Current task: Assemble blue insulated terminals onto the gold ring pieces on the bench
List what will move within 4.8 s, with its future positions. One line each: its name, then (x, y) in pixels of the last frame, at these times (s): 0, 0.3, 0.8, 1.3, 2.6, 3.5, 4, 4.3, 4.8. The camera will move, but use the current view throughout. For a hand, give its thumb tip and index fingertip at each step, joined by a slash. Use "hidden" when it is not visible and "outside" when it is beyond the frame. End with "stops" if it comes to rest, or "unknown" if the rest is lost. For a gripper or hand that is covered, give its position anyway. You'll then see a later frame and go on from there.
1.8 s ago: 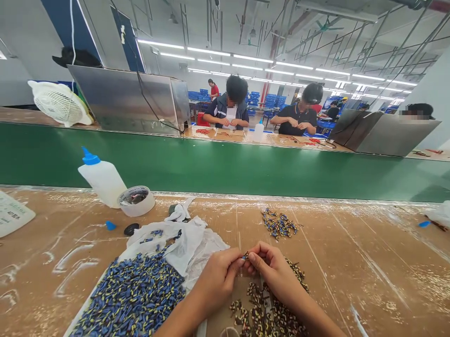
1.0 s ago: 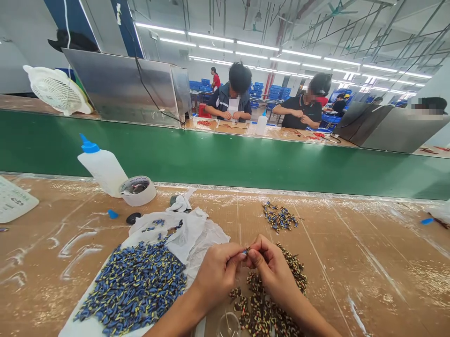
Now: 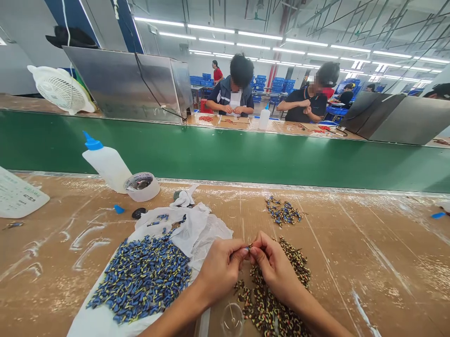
left hand: (246, 250)/(249, 267) (246, 252)/(249, 267) (171, 227)/(167, 227) (160, 236)/(157, 234) (233, 256)/(234, 251) (234, 252)/(243, 247) (239, 250)/(242, 248) (243, 251)/(246, 249) (245, 255)/(243, 253)
right hand: (251, 246)/(253, 259) (251, 247)/(253, 259) (295, 205)/(290, 209) (309, 199)/(300, 202) (275, 214)/(272, 224) (259, 228)/(257, 240) (258, 233)/(255, 243) (260, 233)/(260, 246) (258, 248)/(260, 263)

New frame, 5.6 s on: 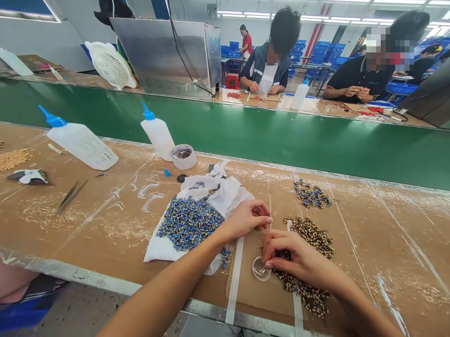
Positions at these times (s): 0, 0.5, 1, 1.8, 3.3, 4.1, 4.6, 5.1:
thin wooden toothpick: (264, 266) (283, 228) (280, 218) (277, 220) (258, 261) stops
left hand: (276, 221)/(271, 220) (276, 227)/(275, 225) (276, 230)/(275, 229) (276, 230)/(274, 229) (271, 221)/(270, 220) (271, 214)/(269, 217) (270, 212)/(274, 211) (271, 212)/(277, 214)
right hand: (265, 262)/(266, 269) (293, 221)/(291, 224) (289, 215)/(289, 219) (284, 219)/(283, 221) (284, 215)/(284, 219) (282, 202)/(281, 208) (286, 206)/(280, 205) (280, 209)/(278, 210)

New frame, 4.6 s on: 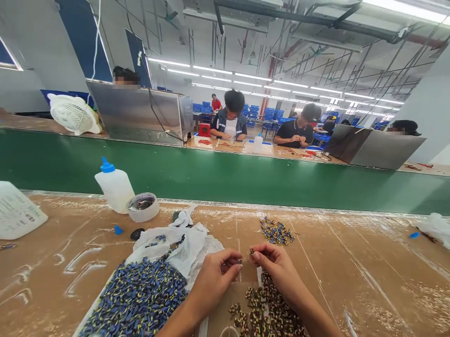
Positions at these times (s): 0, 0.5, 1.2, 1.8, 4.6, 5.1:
gold ring piece: (252, 253) (246, 258) (245, 261) (245, 261) (240, 262) (240, 262)
left hand: (240, 265)/(244, 263) (240, 265)/(248, 265) (241, 268)/(249, 267) (239, 265)/(245, 272) unknown
right hand: (253, 254)/(250, 254) (248, 260)/(248, 260) (246, 264)/(246, 267) (245, 266)/(246, 270) (239, 266)/(244, 269) (244, 277)/(242, 275)

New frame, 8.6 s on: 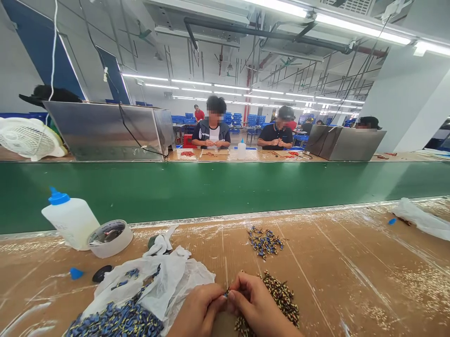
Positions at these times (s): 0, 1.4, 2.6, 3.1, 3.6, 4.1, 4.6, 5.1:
left hand: (227, 296)/(225, 317) (229, 298)/(230, 315) (230, 298)/(229, 316) (229, 300)/(229, 318) (229, 306)/(232, 325) (192, 282)/(185, 297) unknown
right hand: (228, 294)/(233, 301) (229, 293)/(233, 299) (231, 293)/(233, 302) (233, 291)/(236, 302) (234, 298)/(237, 310) (258, 251)/(260, 261) (269, 240)/(268, 240) (267, 243)/(264, 247)

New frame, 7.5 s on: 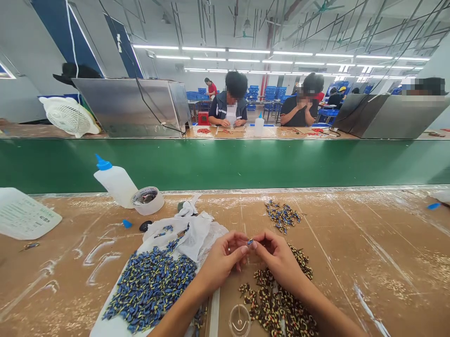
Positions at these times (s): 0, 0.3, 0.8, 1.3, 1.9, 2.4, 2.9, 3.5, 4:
left hand: (250, 247)/(252, 245) (252, 251)/(256, 249) (241, 243)/(244, 246) (239, 246)/(244, 246) stops
right hand: (252, 243)/(252, 249) (252, 251)/(253, 254) (240, 279)/(240, 277) (232, 313)/(232, 307) (234, 319)/(233, 306) (238, 314)/(235, 305) (235, 318)/(233, 310) (233, 319)/(233, 316) (229, 330)/(228, 322)

